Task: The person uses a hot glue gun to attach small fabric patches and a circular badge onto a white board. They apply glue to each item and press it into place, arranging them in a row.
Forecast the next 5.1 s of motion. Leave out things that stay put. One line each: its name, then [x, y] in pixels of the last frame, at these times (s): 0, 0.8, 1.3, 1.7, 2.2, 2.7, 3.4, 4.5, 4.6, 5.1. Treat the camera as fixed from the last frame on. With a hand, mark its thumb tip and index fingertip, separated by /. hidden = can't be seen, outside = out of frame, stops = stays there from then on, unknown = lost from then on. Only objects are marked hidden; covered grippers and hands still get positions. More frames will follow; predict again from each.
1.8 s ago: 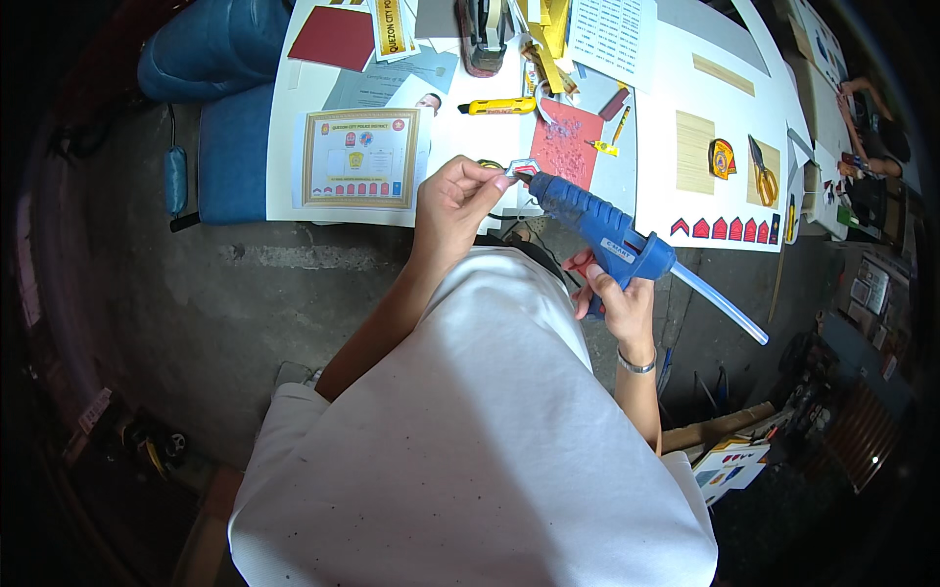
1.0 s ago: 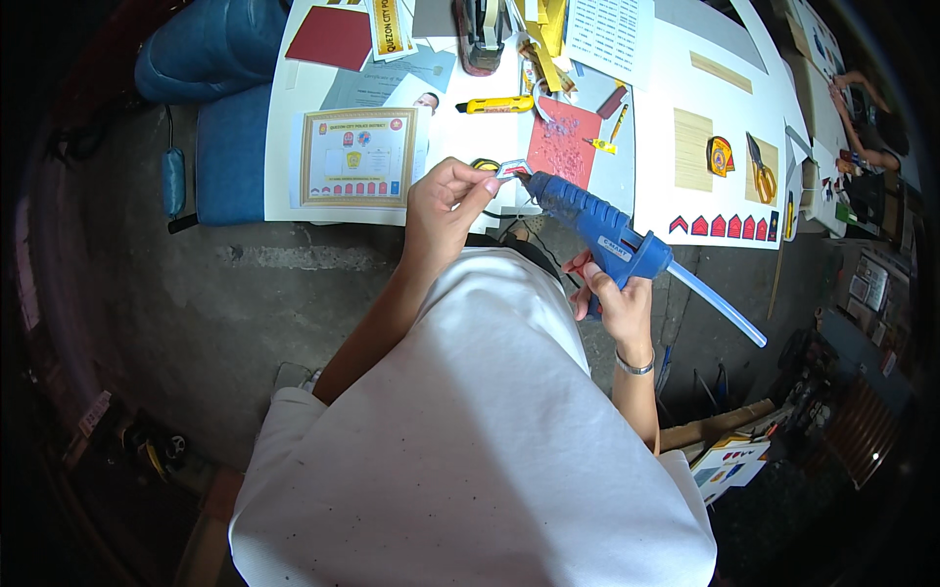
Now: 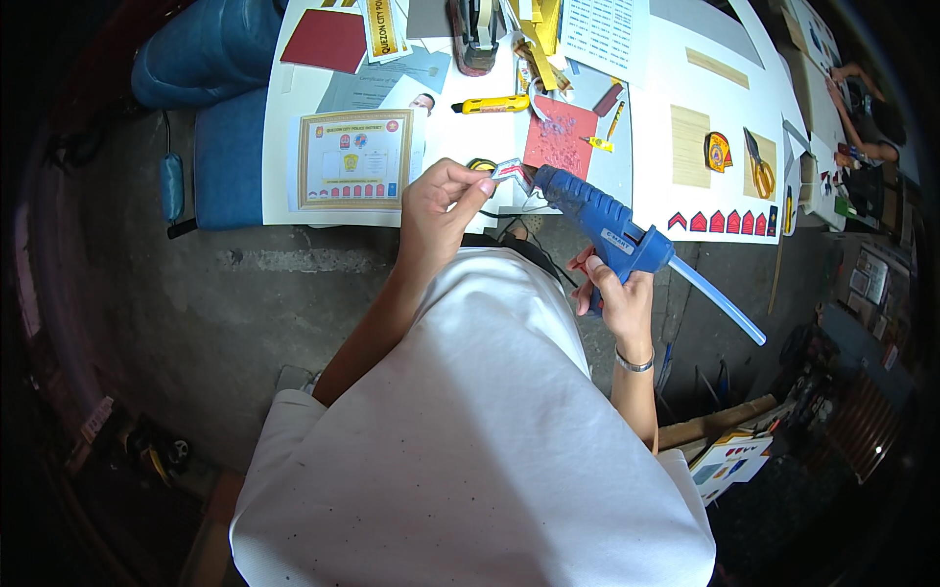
blue hot glue gun: [608, 226] [608, 234] [608, 232] [606, 235] [615, 221] [580, 176] [574, 184] [565, 186] stops
navy and red single-chevron patch: [511, 169] [508, 166] [507, 164] [505, 161] [475, 148] [430, 139] [486, 183] [712, 297] [723, 294] [692, 307]
left hand: [487, 181]/[484, 180] [480, 179]/[479, 177] [477, 178]/[477, 177] [476, 176]/[475, 174] [440, 159]/[443, 156] [384, 160]/[389, 159] [442, 201]/[443, 196] [700, 323]/[717, 308] [667, 281]/[679, 259] [497, 370]/[489, 377]
right hand: [592, 261]/[586, 248] [594, 271]/[587, 258] [593, 269]/[587, 259] [593, 274]/[586, 263] [595, 254]/[593, 237] [565, 191]/[573, 186] [558, 208]/[591, 198] [715, 316]/[714, 316] [726, 318]/[727, 316] [705, 315]/[707, 315]

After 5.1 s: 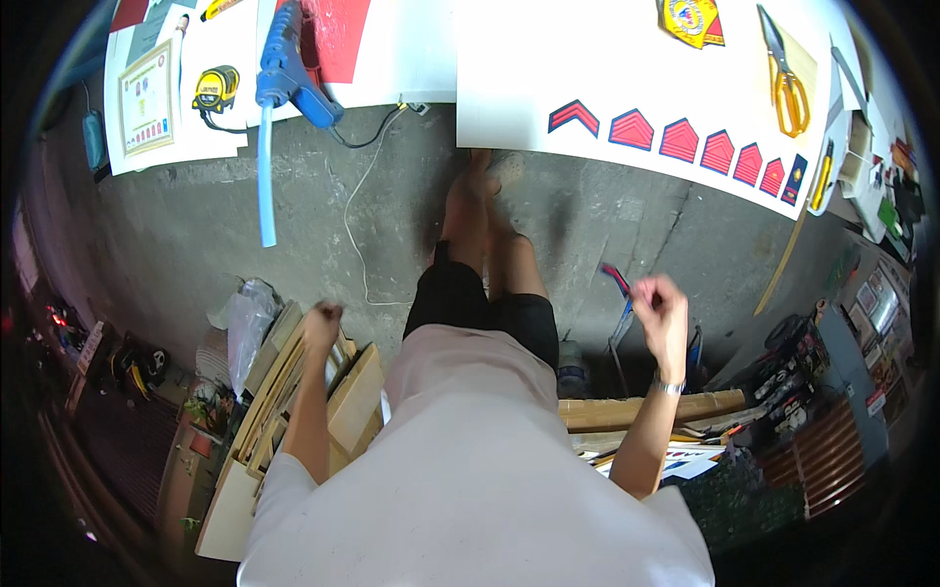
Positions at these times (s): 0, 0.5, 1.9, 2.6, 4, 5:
navy and red single-chevron patch: [617, 276] [535, 106] [512, 113] [513, 116] [513, 108] [514, 106]
left hand: [342, 306]/[336, 313] [439, 116]/[439, 119] [478, 109]/[469, 114] [485, 110]/[472, 115] [484, 108]/[471, 114] [500, 154]/[521, 113]
right hand: [637, 296]/[641, 297] [566, 122]/[562, 120] [550, 117]/[557, 123] [549, 112]/[561, 119] [541, 153]/[532, 124] [544, 148]/[531, 119]

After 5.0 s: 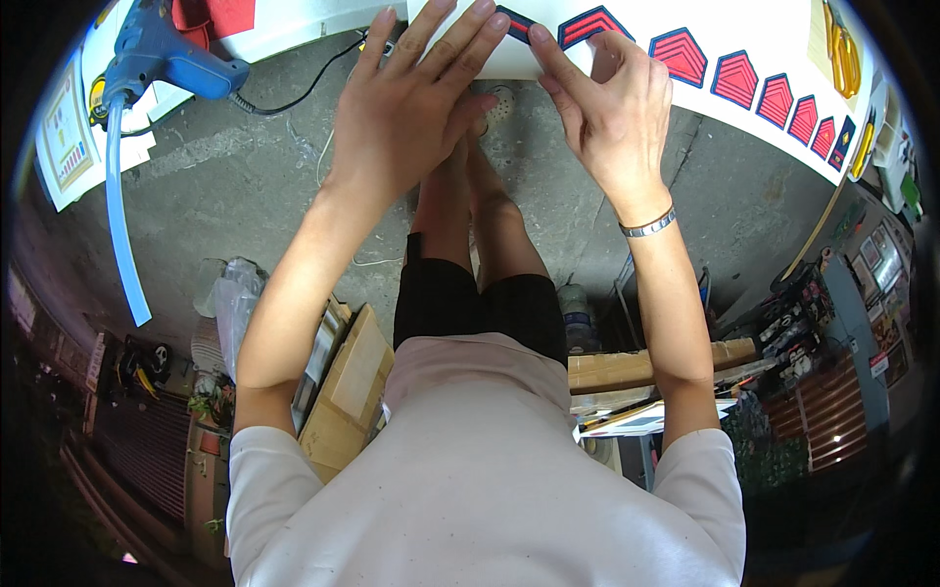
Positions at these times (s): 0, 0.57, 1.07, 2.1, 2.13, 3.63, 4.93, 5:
left hand: [484, 88]/[512, 27] [513, 101]/[526, 25] [515, 102]/[523, 22] [480, 29]/[481, 39] [480, 29]/[481, 39] [487, 25]/[485, 31] [468, 19]/[479, 31] [446, 17]/[474, 34]
right hand: [549, 78]/[527, 37] [545, 91]/[530, 46] [544, 89]/[533, 44] [541, 37]/[589, 26] [541, 37]/[588, 24] [539, 88]/[529, 46] [541, 161]/[554, 148] [537, 188]/[557, 189]

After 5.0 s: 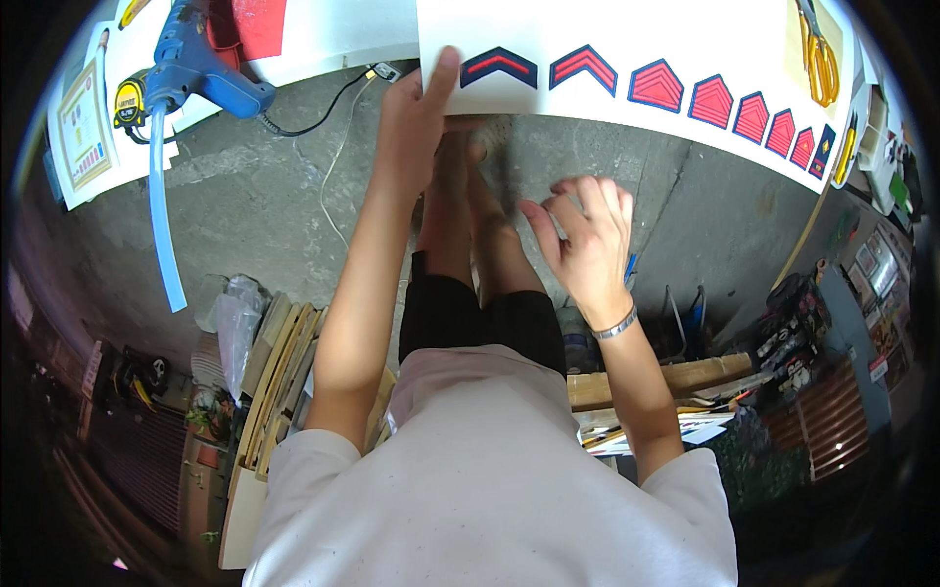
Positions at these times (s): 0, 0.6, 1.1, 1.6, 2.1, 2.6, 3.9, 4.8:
left hand: [452, 55]/[476, 69] [477, 64]/[480, 70] [381, 67]/[444, 88] [406, 71]/[405, 67] [352, 73]/[356, 70] [339, 67]/[375, 67] [481, 75]/[482, 76] [478, 60]/[475, 68]
right hand: [532, 210]/[550, 210] [536, 124]/[547, 77] [557, 241]/[559, 232] [533, 254]/[540, 246] [604, 248]/[600, 246] [615, 245]/[610, 243] [524, 135]/[523, 81] [495, 122]/[509, 68]

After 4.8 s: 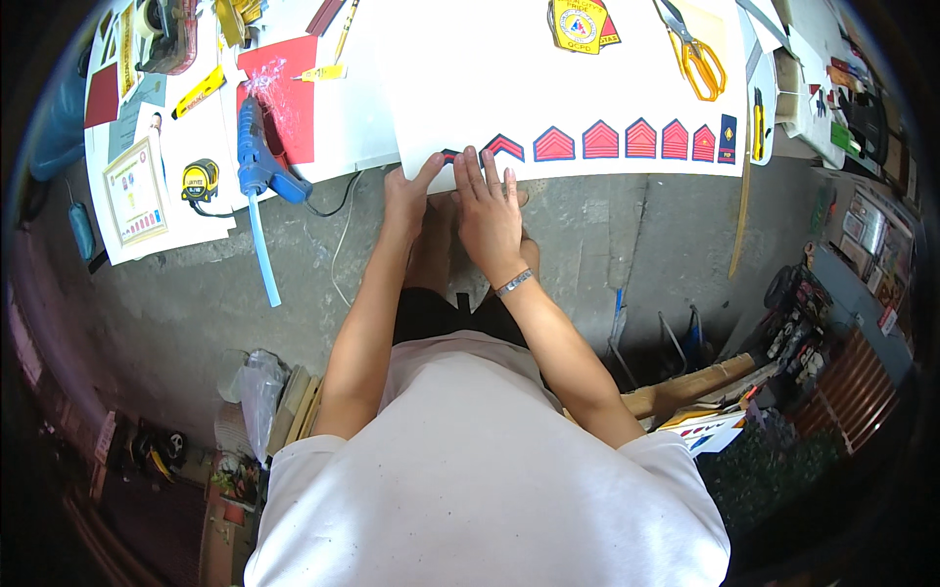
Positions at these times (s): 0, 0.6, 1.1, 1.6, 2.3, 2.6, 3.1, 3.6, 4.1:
left hand: [439, 154]/[439, 158] [392, 153]/[429, 158] [401, 155]/[434, 162] [445, 157]/[444, 159] [442, 156]/[441, 158] [439, 156]/[438, 156] stops
right hand: [456, 196]/[459, 157] [432, 133]/[458, 84] [394, 123]/[401, 72] [462, 187]/[457, 152] [474, 188]/[463, 154] [476, 189]/[469, 158] [459, 187]/[451, 153] [461, 194]/[459, 162] [461, 188]/[458, 155]

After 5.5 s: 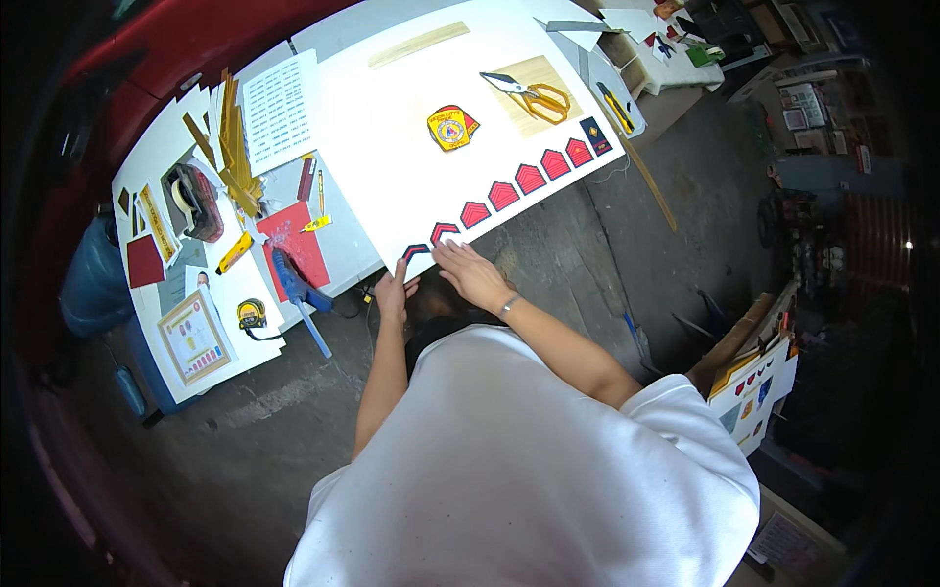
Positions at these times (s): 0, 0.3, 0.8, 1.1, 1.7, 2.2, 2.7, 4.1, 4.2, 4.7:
blue hot glue gun: [292, 282] [292, 282] [292, 282] [292, 282] [292, 282] [292, 282] [292, 282] [207, 369] [207, 367] [212, 363]
yellow shield badge with white backing: [448, 129] [448, 129] [448, 129] [442, 130] [413, 158] [280, 348] [263, 430] [209, 361] stops
left hand: [401, 262]/[406, 266] [373, 343]/[382, 353] [427, 358]/[431, 364] [433, 377]/[442, 376] [417, 366]/[420, 361] [357, 372]/[283, 329] [266, 426]/[254, 414] [213, 355]/[215, 335] stops
right hand: [446, 274]/[437, 254] [562, 251]/[568, 257] [462, 134]/[473, 120] [441, 142]/[452, 114] [414, 134]/[418, 134] [331, 283]/[338, 268] [316, 254]/[308, 246] [264, 368]/[262, 352] [265, 366]/[262, 350] [271, 363]/[267, 347]

